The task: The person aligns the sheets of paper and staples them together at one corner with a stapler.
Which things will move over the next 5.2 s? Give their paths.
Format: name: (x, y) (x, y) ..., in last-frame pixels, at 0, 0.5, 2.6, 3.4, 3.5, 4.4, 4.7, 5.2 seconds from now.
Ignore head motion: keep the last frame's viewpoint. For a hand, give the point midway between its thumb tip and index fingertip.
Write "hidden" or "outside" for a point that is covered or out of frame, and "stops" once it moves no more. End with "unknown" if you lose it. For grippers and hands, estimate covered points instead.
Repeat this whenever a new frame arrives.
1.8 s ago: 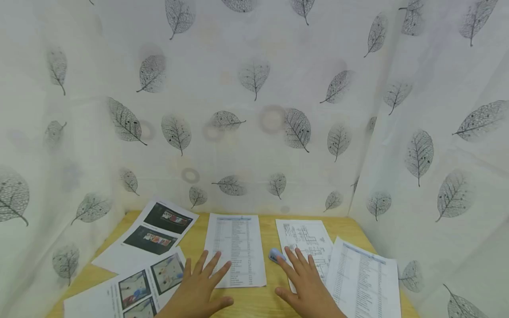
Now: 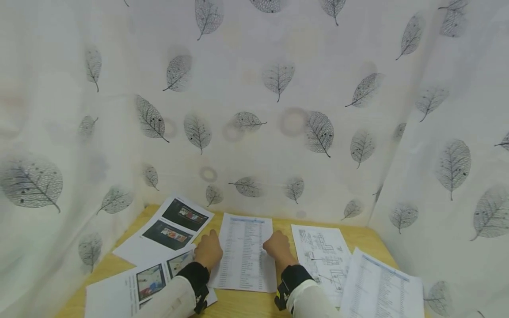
sheet with printed table: (245, 250) (245, 255) (258, 295) (258, 295) (258, 295) (258, 295) hidden hidden
sheet with three photos: (146, 284) (146, 284) (150, 293) (148, 294) (150, 293) (225, 257) (249, 274) (249, 295)
left hand: (213, 243) (216, 244) (139, 273) (135, 276) (136, 272) (200, 248) (216, 268) (215, 286)
right hand: (270, 244) (270, 240) (199, 286) (197, 286) (196, 285) (261, 246) (274, 255) (273, 278)

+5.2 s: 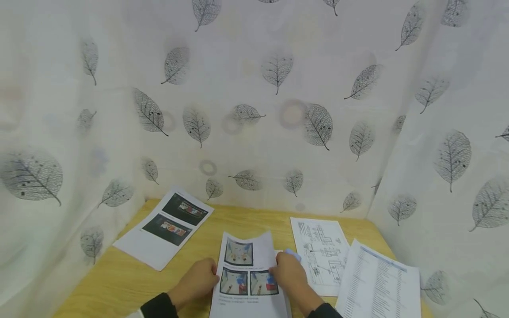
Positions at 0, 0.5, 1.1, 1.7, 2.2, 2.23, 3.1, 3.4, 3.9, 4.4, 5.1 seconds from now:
sheet with two dark screenshots: (165, 228) (165, 228) (165, 228) (165, 229) (168, 235) (168, 236) (214, 241) (244, 254) (254, 286) (260, 288) (274, 284)
left hand: (215, 278) (218, 282) (211, 281) (139, 229) (141, 251) (143, 250) (182, 242) (208, 272) (218, 310) (237, 314) (274, 261)
right hand: (272, 270) (280, 283) (277, 281) (207, 231) (193, 233) (194, 233) (238, 229) (273, 244) (280, 280) (283, 285) (325, 266)

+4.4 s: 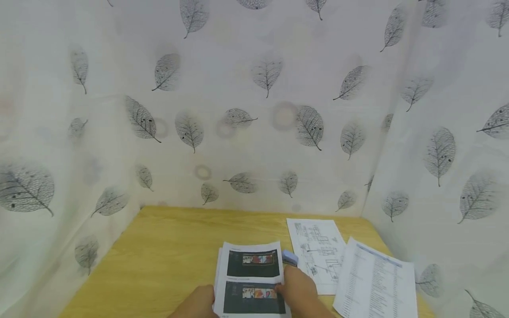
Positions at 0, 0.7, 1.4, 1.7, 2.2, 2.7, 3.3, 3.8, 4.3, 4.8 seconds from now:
sheet with two dark screenshots: (252, 290) (265, 285) (265, 285) (265, 285) (265, 285) (265, 285) (265, 285) (265, 285) hidden hidden
sheet with printed table: (377, 282) (377, 282) (385, 292) (386, 292) (386, 293) (376, 286) (331, 273) (294, 275) (263, 285) (252, 295)
left hand: (233, 316) (268, 263) (345, 267) (348, 272) (353, 280) (338, 272) (295, 265) (262, 270) (236, 283) (227, 298)
right hand: (279, 286) (319, 265) (397, 281) (404, 290) (414, 296) (401, 284) (353, 262) (317, 259) (290, 268) (281, 281)

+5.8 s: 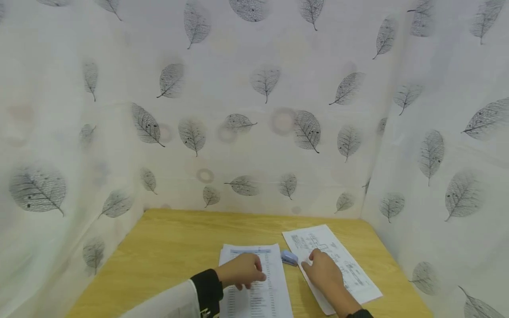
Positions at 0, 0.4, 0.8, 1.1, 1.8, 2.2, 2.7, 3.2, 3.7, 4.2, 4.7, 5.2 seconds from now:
sheet with line diagram: (332, 263) (331, 265) (333, 266) (336, 267) (344, 270) (344, 273) (349, 275) (343, 264) (312, 248) (272, 258) (259, 277) (254, 280)
left hand: (262, 279) (304, 276) (317, 283) (322, 283) (322, 279) (318, 278) (321, 281) (309, 262) (271, 250) (230, 268) (218, 294) (218, 289)
right hand: (307, 265) (337, 259) (347, 262) (353, 266) (360, 280) (363, 277) (369, 271) (367, 261) (333, 249) (293, 261) (283, 282) (285, 282)

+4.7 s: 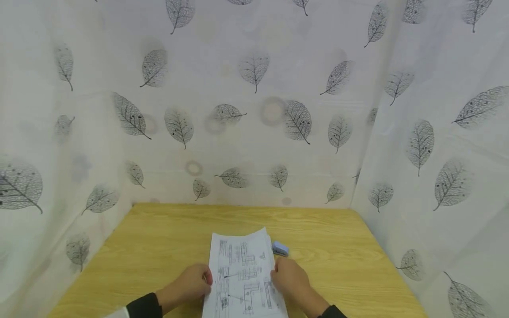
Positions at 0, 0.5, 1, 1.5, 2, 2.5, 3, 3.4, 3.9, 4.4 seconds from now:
sheet with line diagram: (243, 276) (241, 280) (242, 279) (241, 279) (240, 273) (242, 261) (242, 232) (241, 241) (242, 233) (242, 235)
left hand: (208, 289) (208, 284) (212, 280) (212, 278) (212, 271) (216, 241) (213, 217) (214, 228) (214, 231) (213, 235)
right hand: (274, 274) (276, 275) (274, 276) (269, 272) (267, 263) (272, 240) (272, 223) (270, 231) (269, 236) (268, 240)

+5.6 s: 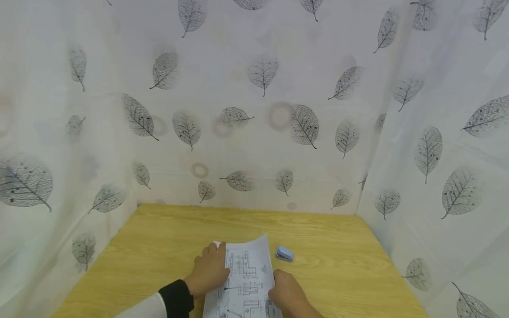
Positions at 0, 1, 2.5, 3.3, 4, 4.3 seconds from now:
small blue stapler: (285, 254) (285, 254) (280, 249) (287, 282) (287, 287) (284, 297)
left hand: (227, 258) (266, 266) (277, 286) (277, 286) (280, 288) (281, 288)
right hand: (272, 291) (276, 295) (282, 250) (287, 282) (287, 289) (282, 296)

